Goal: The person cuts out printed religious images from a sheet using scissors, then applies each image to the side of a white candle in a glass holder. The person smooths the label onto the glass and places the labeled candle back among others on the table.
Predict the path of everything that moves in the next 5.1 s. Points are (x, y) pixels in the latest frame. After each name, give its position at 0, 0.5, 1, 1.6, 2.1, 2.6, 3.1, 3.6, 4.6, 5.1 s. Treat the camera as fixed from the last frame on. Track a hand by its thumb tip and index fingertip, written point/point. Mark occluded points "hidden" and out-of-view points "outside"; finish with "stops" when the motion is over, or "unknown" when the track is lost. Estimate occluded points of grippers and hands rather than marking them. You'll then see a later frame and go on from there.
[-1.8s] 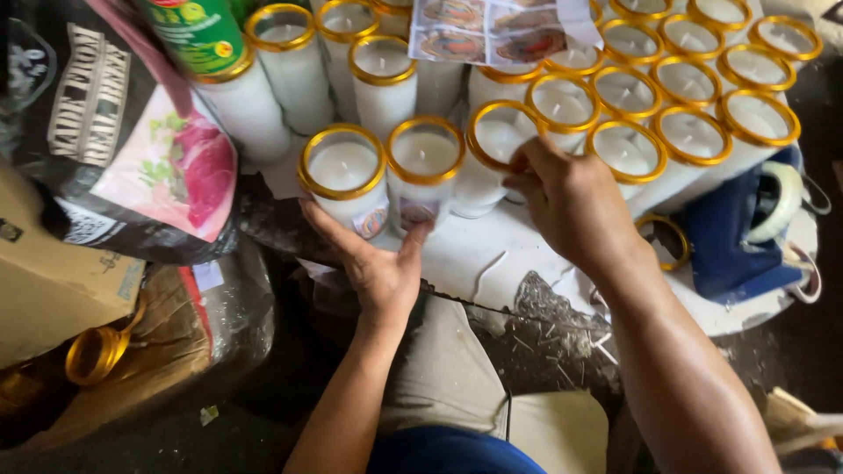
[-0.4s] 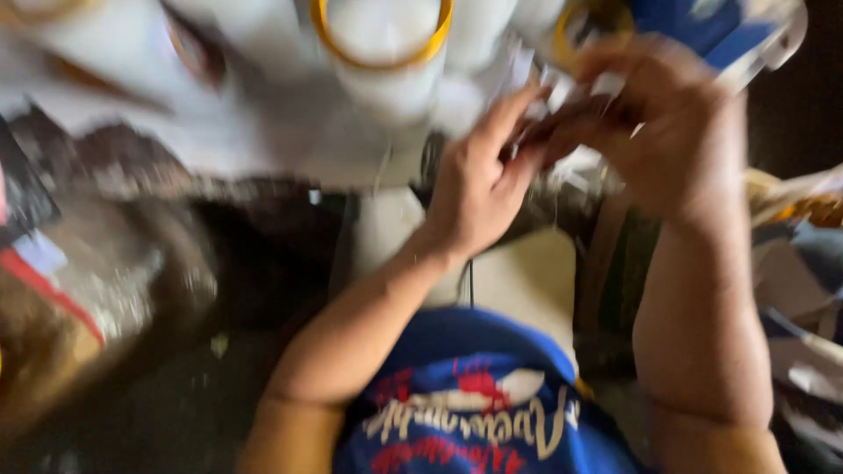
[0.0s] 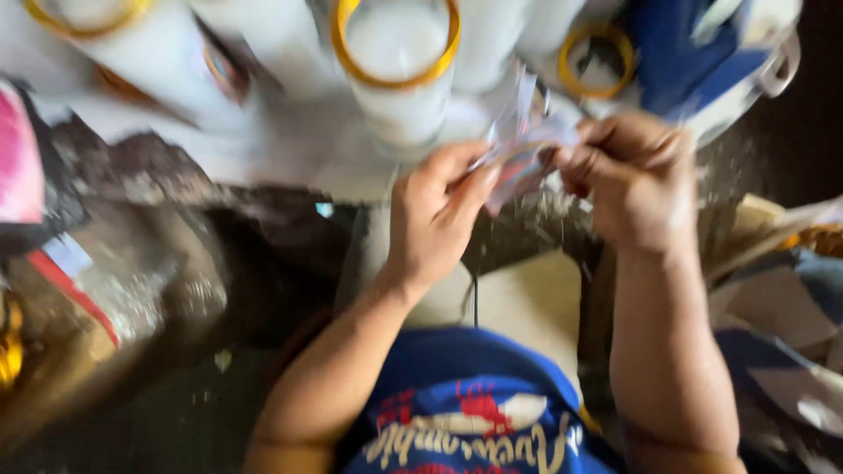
white candle in gold-rimmed glass: (399, 68) (399, 68) (429, 119) (428, 121) (435, 121) (456, 125) (459, 130) (454, 126) (435, 126) (444, 125)
cut-out religious image label: (529, 161) (528, 129) (589, 119) (434, 135) (435, 135) (442, 139) (444, 141) (446, 134) (451, 155) (443, 145)
left hand: (491, 172)/(493, 153) (400, 148)/(299, 98) (409, 178)/(415, 72) (424, 152)/(386, 64) (448, 168)/(436, 108) (438, 170)/(431, 120) (439, 162)/(431, 119) (446, 153)/(435, 114) (452, 171)/(446, 140) (446, 162)/(434, 126)
right hand: (560, 150)/(570, 150) (571, 115)/(574, 111) (622, 132)/(635, 122) (479, 135)/(483, 129) (467, 134)/(471, 105) (738, 19)/outside (820, 99)/outside (761, 71)/(751, 46) (487, 120)/(504, 131) (502, 156)/(523, 153)

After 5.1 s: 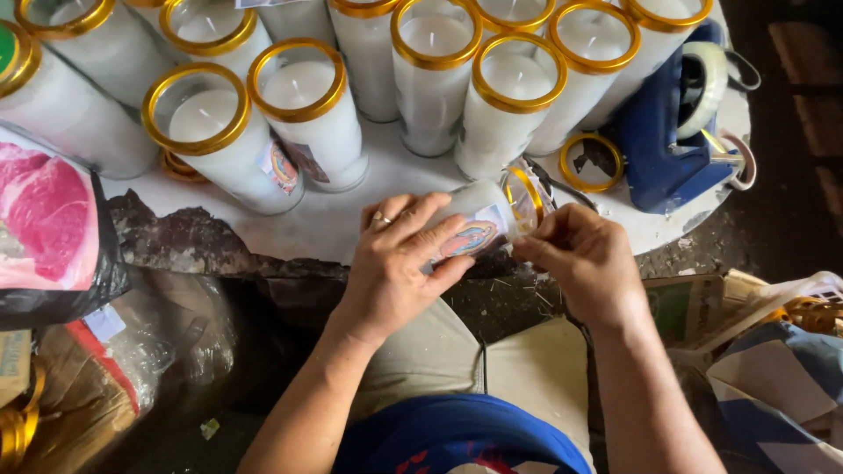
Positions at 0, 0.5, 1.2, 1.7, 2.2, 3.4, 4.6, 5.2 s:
white candle in gold-rimmed glass: (472, 222) (469, 217) (471, 232) (473, 230) (489, 221) (477, 227) (295, 196) (286, 185)
white candle in gold-rimmed glass: (507, 108) (507, 108) (507, 108) (507, 108) (507, 108) (507, 108) (507, 108) (449, 172)
cut-out religious image label: (469, 237) (457, 222) (457, 237) (459, 238) (476, 229) (469, 230) (313, 240) (310, 229)
left hand: (470, 250)/(463, 222) (461, 239)/(457, 200) (467, 256)/(459, 221) (470, 253)/(462, 221) (488, 251)/(475, 227) (437, 199)/(443, 211) (339, 238)/(245, 217) (478, 233)/(383, 159)
right hand: (517, 243)/(534, 241) (512, 242)/(543, 243) (748, 136)/(756, 123) (728, 226)/(757, 182) (732, 205)/(722, 159) (447, 262)/(475, 271) (354, 224)/(374, 143) (457, 200)/(461, 179)

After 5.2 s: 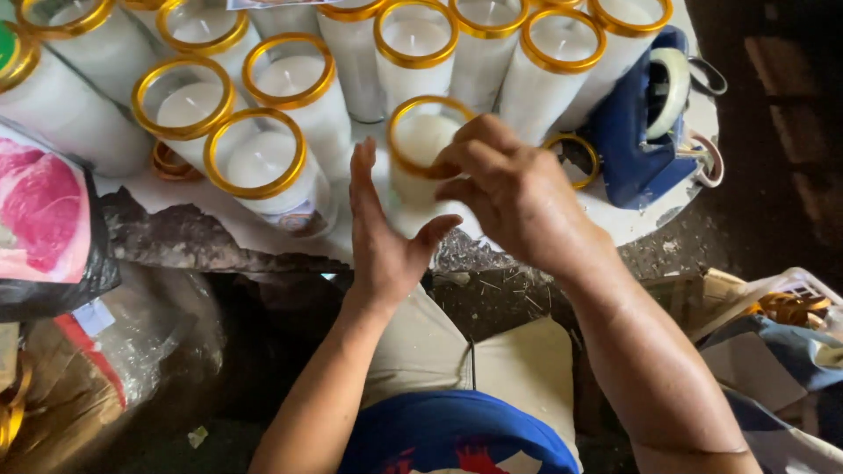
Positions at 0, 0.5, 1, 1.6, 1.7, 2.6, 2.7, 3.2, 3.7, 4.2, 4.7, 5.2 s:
white candle in gold-rimmed glass: (428, 165) (400, 165) (400, 165) (400, 165) (400, 165) (465, 191) (468, 195) (464, 205) (469, 201) (471, 200) stops
cut-out religious image label: (525, 206) (525, 201) (538, 185) (562, 191) (552, 202) (565, 212) (559, 217) (467, 222) (464, 214) (465, 212) (468, 215) (474, 210)
left hand: (456, 221)/(365, 151) (520, 295)/(503, 272) (521, 183)/(501, 154) (538, 201)/(523, 164) (526, 203)/(517, 181) (455, 243)/(444, 152) (456, 245)/(456, 161) (451, 231)/(437, 179) (449, 220)/(462, 186) (455, 233)/(460, 198) (459, 233)/(465, 197) (465, 227)/(468, 193)
right hand: (433, 187)/(436, 167) (527, 218)/(545, 193) (561, 201)/(572, 192) (566, 172)/(574, 157) (572, 173)/(576, 161) (607, 211)/(605, 201) (597, 213)/(600, 205) (495, 213)/(503, 214) (493, 215)/(493, 186) (578, 179)/(594, 150) (715, 136)/(768, 111) (678, 180)/(684, 157)

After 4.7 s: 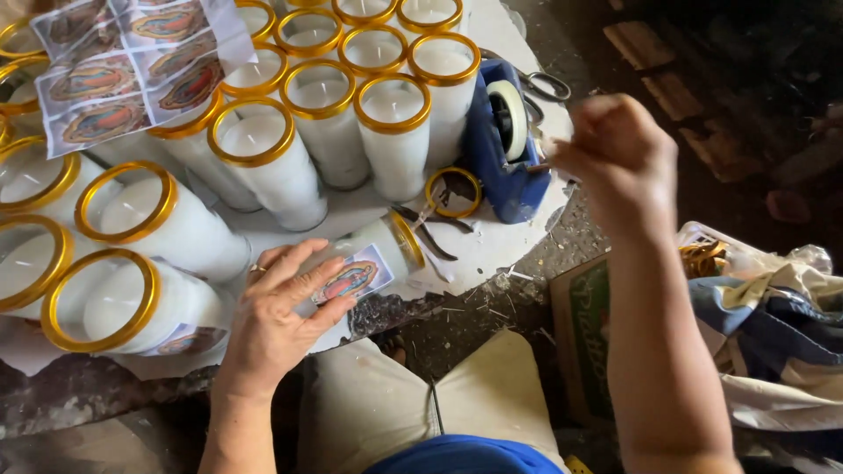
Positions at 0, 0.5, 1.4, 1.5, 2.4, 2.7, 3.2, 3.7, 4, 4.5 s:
white candle in gold-rimmed glass: (358, 265) (359, 261) (342, 265) (344, 265) (345, 255) (348, 252) (348, 259) (349, 254) (354, 252) (347, 247)
cut-out religious image label: (350, 278) (354, 273) (353, 285) (356, 286) (340, 269) (344, 266) (347, 271) (348, 264) (349, 261) (346, 257)
left hand: (352, 295)/(341, 263) (354, 289)/(343, 259) (356, 298)/(346, 269) (358, 300)/(348, 276) (346, 284)/(337, 252) (346, 286)/(331, 249) (356, 290)/(339, 256) (353, 280)/(334, 255) (353, 278)/(335, 255) (354, 275)/(339, 246)
right hand: (539, 149)/(569, 119) (537, 187)/(534, 166) (375, 255)/(385, 244) (376, 255)/(387, 247) (387, 258)/(415, 268) (383, 269)/(392, 236) (509, 158)/(513, 127) (576, 211)/(595, 182) (537, 191)/(532, 173) (502, 221)/(503, 189)

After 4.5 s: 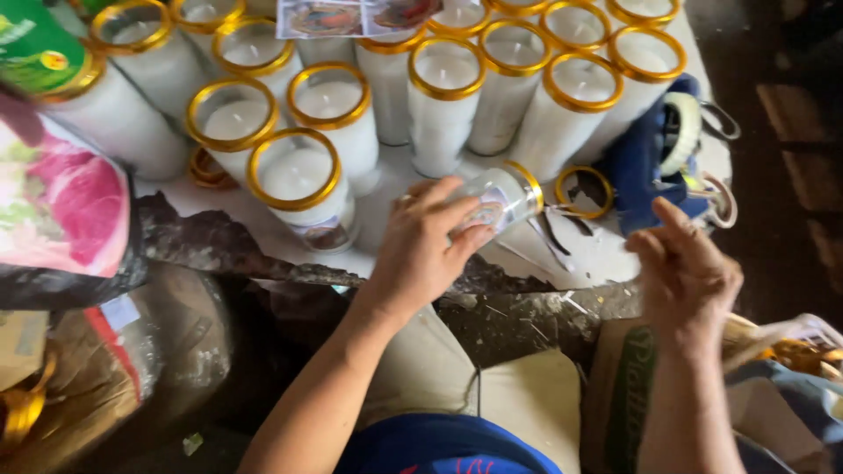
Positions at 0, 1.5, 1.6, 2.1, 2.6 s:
white candle in gold-rimmed glass: (304, 191) (304, 191) (304, 191) (304, 191) (251, 196)
white candle in gold-rimmed glass: (487, 204) (479, 226) (483, 230) (404, 200) (330, 175)
cut-out religious image label: (323, 233) (323, 233) (323, 233) (323, 233) (267, 235)
cut-out religious image label: (483, 213) (466, 246) (468, 264) (399, 242) (333, 217)
left hand: (486, 232)/(481, 201) (422, 214)/(430, 208) (419, 241)/(431, 232) (367, 266)/(271, 246) (322, 232)/(221, 184)
right hand: (641, 235)/(658, 204) (473, 279)/(504, 246) (466, 291)/(473, 229) (385, 259)/(416, 185) (312, 234)/(351, 129)

